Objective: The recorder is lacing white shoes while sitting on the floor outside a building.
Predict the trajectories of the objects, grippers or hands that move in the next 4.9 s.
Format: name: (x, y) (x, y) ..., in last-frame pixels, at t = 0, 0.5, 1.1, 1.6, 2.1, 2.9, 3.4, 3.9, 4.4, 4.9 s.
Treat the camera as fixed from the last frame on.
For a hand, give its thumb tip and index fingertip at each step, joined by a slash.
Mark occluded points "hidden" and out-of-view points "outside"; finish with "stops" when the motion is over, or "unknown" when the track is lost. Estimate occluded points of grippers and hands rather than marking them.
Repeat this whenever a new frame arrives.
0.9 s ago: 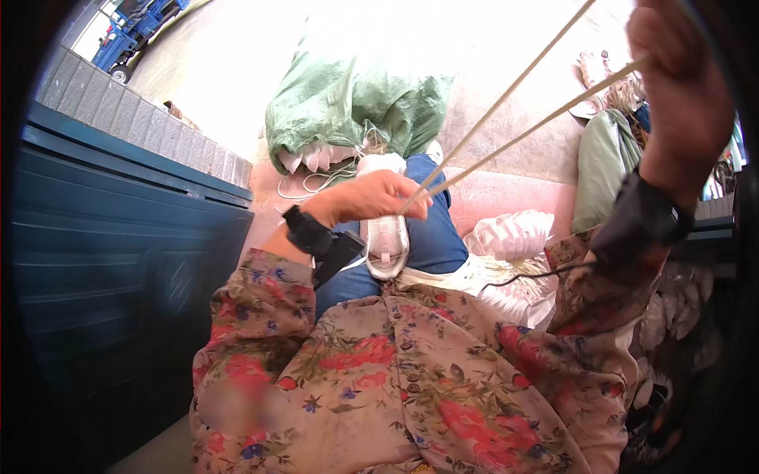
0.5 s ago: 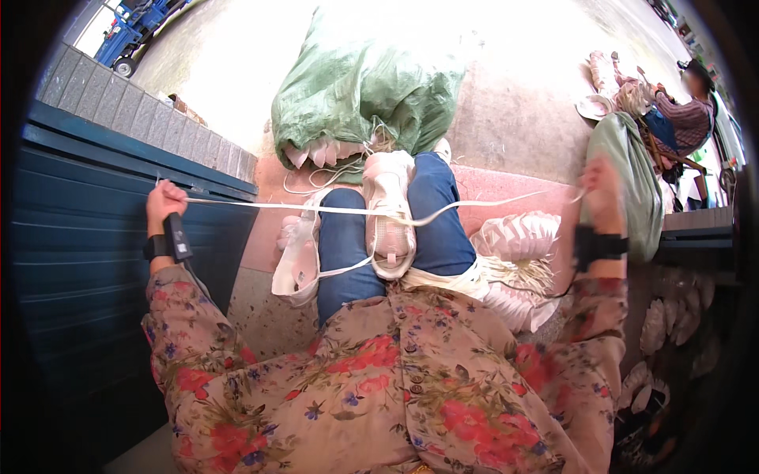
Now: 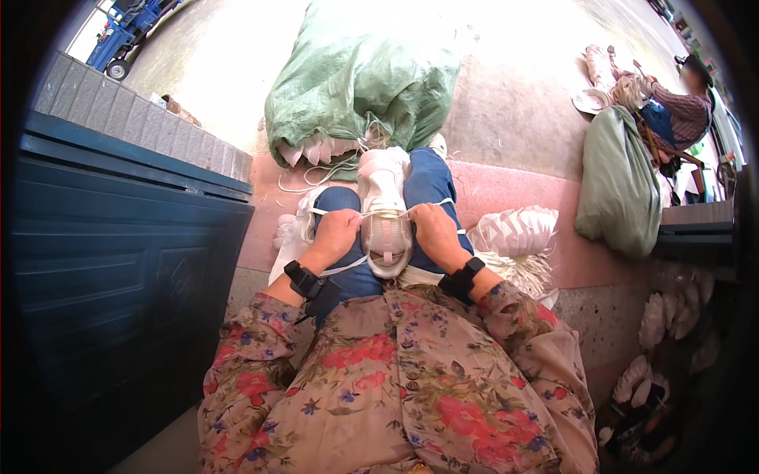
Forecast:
white shoelace: (385, 212) (385, 213) (385, 212) (385, 210) (398, 211) (419, 218) (384, 213) (381, 212) (396, 220) (380, 218)
left hand: (359, 218)/(360, 220) (361, 221)/(359, 220) (362, 221)/(357, 226) (370, 229)/(363, 230) (388, 216)/(386, 212) (403, 208)/(402, 205) (359, 217)/(362, 211) (347, 213)/(346, 211) (381, 211)/(381, 217) (219, 112)/(224, 125)
right hand: (417, 218)/(414, 217) (415, 217)/(411, 217) (410, 221)/(406, 219) (401, 229)/(415, 229) (409, 224)/(408, 222) (708, 118)/(693, 122) (381, 231)/(374, 230) (410, 192)/(407, 197) (685, 134)/(685, 119) (481, 156)/(479, 146)

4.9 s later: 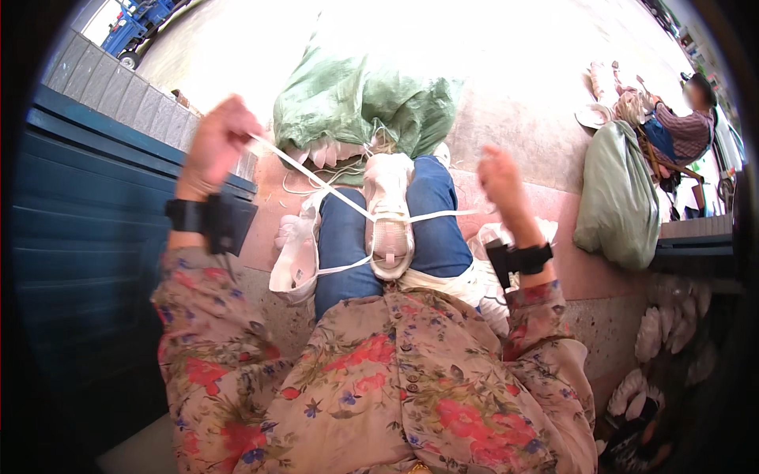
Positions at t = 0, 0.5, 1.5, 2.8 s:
white shoelace: (384, 217) (389, 216) (389, 219) (400, 221)
left hand: (235, 105)/(239, 118) (350, 195)/(347, 196) (379, 228)/(373, 228) (397, 218)/(386, 221)
right hand: (484, 163)/(482, 153) (410, 229)/(419, 231) (402, 231)/(399, 218) (417, 204)/(411, 217)

